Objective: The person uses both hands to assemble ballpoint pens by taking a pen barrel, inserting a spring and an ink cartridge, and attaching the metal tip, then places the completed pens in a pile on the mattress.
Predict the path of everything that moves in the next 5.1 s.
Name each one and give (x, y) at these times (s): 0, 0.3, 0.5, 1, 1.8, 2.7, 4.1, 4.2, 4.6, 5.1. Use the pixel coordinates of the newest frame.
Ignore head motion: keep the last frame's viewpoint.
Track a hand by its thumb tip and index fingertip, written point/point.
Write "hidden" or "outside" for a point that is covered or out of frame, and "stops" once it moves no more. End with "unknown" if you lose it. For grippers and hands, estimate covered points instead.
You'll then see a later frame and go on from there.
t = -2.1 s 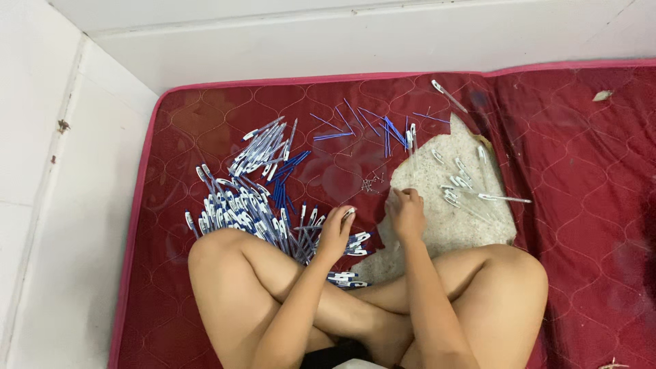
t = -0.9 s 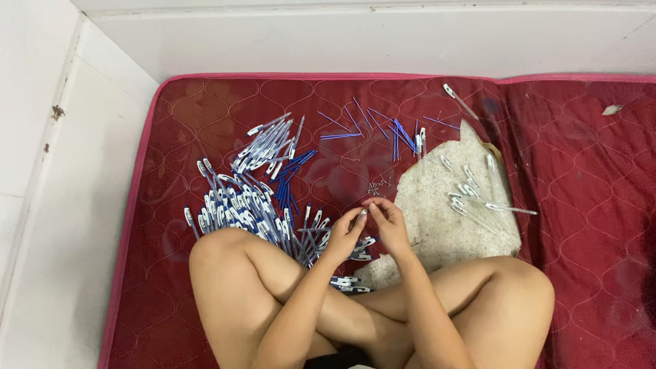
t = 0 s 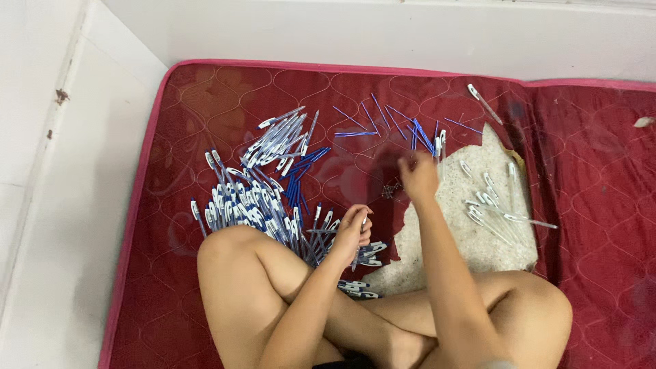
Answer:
clear pen barrel with white clip: (362, 230) (360, 234) (360, 233) (368, 239) (371, 241) (368, 245) (359, 230) (361, 230) (360, 233) (371, 239)
thin blue ink cartridge: hidden hidden (417, 149) (418, 186) (412, 205) (389, 207) (389, 203) (390, 203) (389, 206) (397, 223)
dark blue plastic pen tube: hidden hidden hidden hidden hidden hidden (420, 183) (421, 183) (416, 185) (421, 207)
left hand: (366, 209)/(370, 212) (367, 211)/(372, 212) (366, 212)/(371, 212) (381, 222)/(383, 217) (385, 226)/(386, 222) (377, 216)/(381, 226) (375, 213)/(377, 218) (376, 213)/(377, 219) (376, 217)/(376, 223) (391, 235)/(389, 229)
right hand: (395, 161)/(403, 158) (412, 156)/(423, 156) (418, 160)/(424, 163) (399, 201)/(400, 203) (385, 217)/(389, 219) (376, 226)/(374, 218) (424, 180)/(417, 181) (424, 181)/(418, 183) (418, 181)/(414, 179) (416, 208)/(423, 195)

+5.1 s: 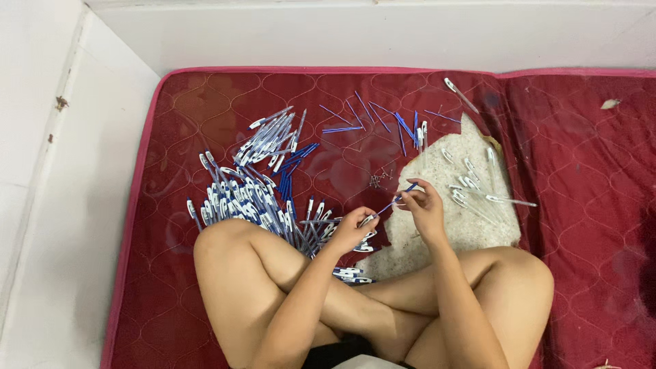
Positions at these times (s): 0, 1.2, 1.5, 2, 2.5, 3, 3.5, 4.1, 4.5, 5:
dark blue plastic pen tube: (406, 191) (376, 211) hidden hidden hidden hidden hidden hidden hidden hidden
clear pen barrel with white clip: (468, 199) (468, 199) (468, 199) (468, 199) (468, 200) (417, 202) (343, 220) (346, 209) (360, 215) (361, 218)
small metal spring: hidden hidden hidden hidden hidden hidden (387, 171) (399, 172) (380, 196) (374, 205)
left hand: (380, 219)/(378, 215) (374, 218)/(372, 212) (374, 221)/(370, 209) (372, 226)/(374, 211) (376, 219)/(367, 222) (375, 210)/(370, 209) (340, 196)/(347, 204) (359, 199)/(360, 202) (375, 212)/(374, 202) (375, 215)/(374, 206)
right hand: (402, 192)/(408, 179) (380, 204)/(378, 199) (378, 206)/(374, 210) (376, 207)/(378, 228) (470, 195)/(471, 197) (414, 200)/(412, 191) (384, 171)/(389, 165) (397, 170)/(397, 171) (383, 195)/(383, 192) (373, 203)/(373, 203)

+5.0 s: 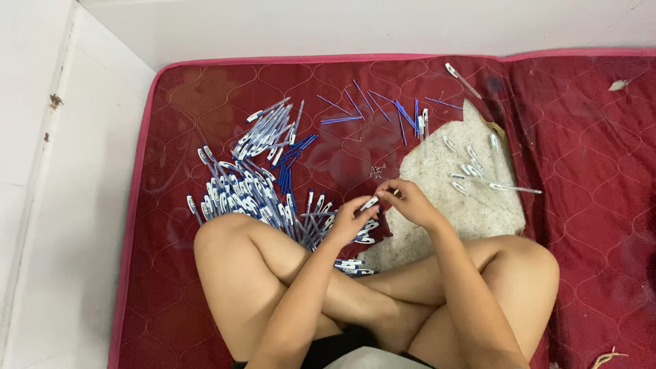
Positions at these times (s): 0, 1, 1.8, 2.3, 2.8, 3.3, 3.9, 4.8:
clear pen barrel with white clip: (364, 208) (349, 197) (357, 201) (358, 202) (352, 223) (297, 234) (305, 238) (362, 244)
thin blue ink cartridge: (402, 128) (400, 121) (385, 177) (387, 179) (367, 186) (278, 201) (306, 200) (371, 213)
dark blue plastic pen tube: hidden hidden hidden hidden hidden (294, 181) (309, 185) (377, 198)
left hand: (378, 205)/(377, 195) (357, 184)/(370, 186) (369, 193)/(376, 190) (374, 197)/(377, 190) (365, 197)/(371, 194) (276, 200)/(291, 205) (303, 203)/(318, 211) (367, 218)/(377, 227)
right hand: (376, 193)/(376, 192) (394, 139)/(405, 134) (411, 161)/(410, 165) (405, 166)/(406, 168) (369, 170)/(373, 170) (289, 179)/(294, 179) (308, 166)/(308, 166) (390, 184)/(382, 182)

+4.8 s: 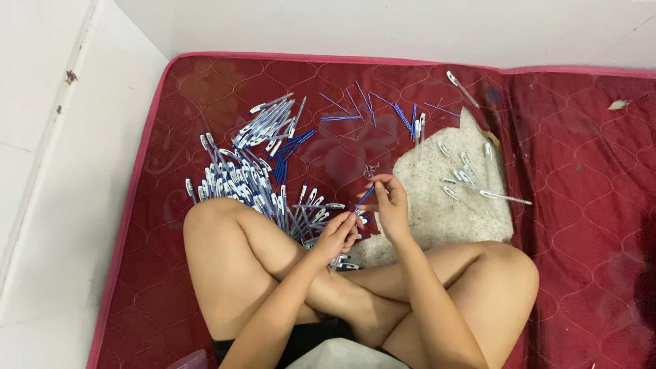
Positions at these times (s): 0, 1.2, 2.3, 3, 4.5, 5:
clear pen barrel with white clip: (345, 236) (351, 220) (352, 223) (355, 216) stops
left hand: (355, 214)/(364, 224) (361, 221)/(362, 214) (354, 215)/(364, 230) (358, 217)/(359, 212) stops
right hand: (380, 182)/(372, 179) (360, 203)/(363, 202) (356, 204)/(357, 218) (369, 197)/(374, 213) (370, 201)/(368, 202) (366, 201)/(372, 215)

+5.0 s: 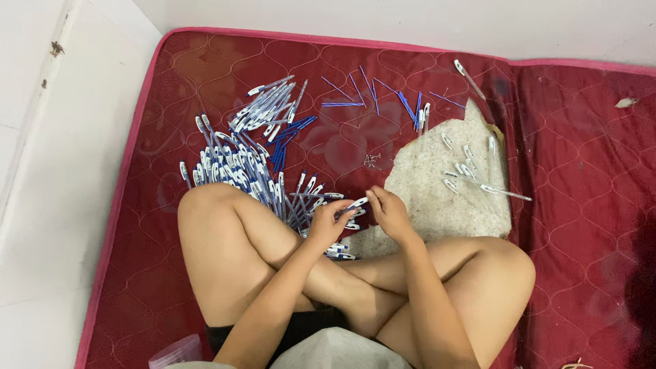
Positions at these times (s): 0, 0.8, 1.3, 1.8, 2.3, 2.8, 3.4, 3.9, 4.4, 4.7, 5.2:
right hand: (367, 190)/(372, 204) (370, 189)/(375, 205) (369, 188)/(376, 202) (372, 188)/(372, 201) (370, 190)/(373, 205) (368, 190)/(368, 195) (369, 188)/(374, 210) (369, 188)/(369, 197) (370, 189)/(367, 191) (367, 189)/(371, 198) (367, 189)/(374, 209)

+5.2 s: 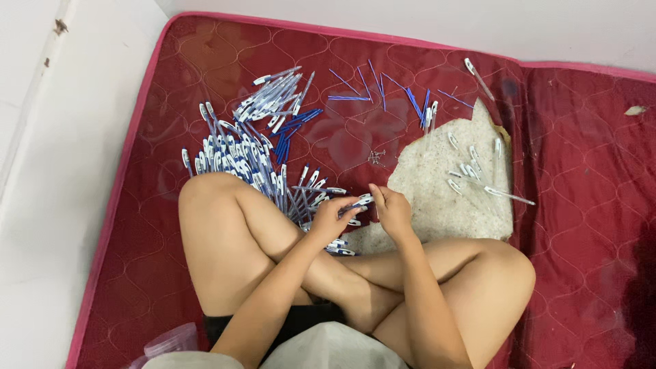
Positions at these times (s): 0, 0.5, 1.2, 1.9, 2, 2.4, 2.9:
right hand: (370, 183)/(376, 203) (372, 186)/(367, 186) (369, 189)/(368, 201) (370, 187)/(372, 211) (372, 187)/(372, 207) (373, 186)/(366, 186) (369, 188)/(372, 204)

